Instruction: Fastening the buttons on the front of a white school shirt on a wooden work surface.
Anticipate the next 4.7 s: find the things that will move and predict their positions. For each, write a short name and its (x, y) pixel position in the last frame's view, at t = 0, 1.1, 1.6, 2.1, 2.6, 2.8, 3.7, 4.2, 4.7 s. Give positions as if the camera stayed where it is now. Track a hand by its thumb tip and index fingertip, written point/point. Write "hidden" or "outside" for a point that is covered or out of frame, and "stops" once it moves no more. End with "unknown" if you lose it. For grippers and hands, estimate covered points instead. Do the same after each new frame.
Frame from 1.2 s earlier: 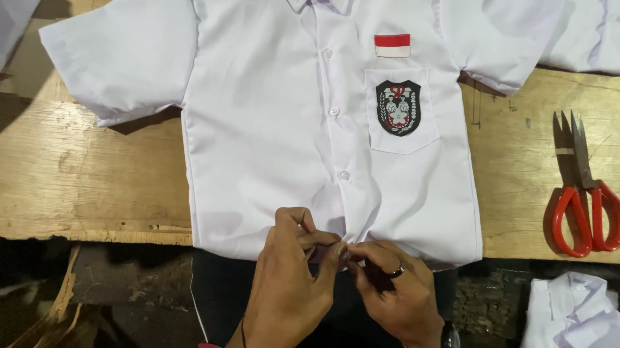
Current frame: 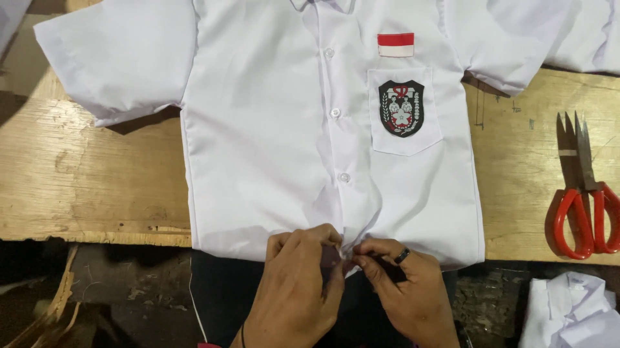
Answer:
white short-sleeved school shirt: (331, 130) (332, 125) (328, 122) (330, 117) (335, 113) (338, 115) (334, 95) (335, 99) (339, 109)
left hand: (343, 260)/(337, 239) (356, 307)/(350, 307) (326, 304)/(333, 285) outside outside outside (376, 127)/(380, 62) outside outside
right hand: (362, 261)/(358, 247) outside outside outside outside outside outside outside outside

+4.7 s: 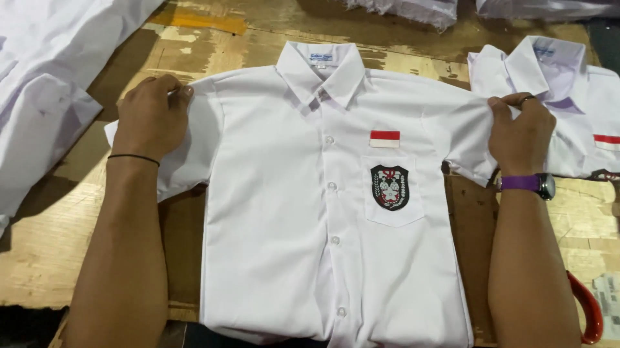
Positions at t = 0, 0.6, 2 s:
left hand: (186, 92)/(179, 102) (191, 93)/(183, 65) (140, 120)/(122, 142)
right hand: (494, 99)/(501, 106) (509, 110)/(514, 100) (506, 102)/(504, 102)

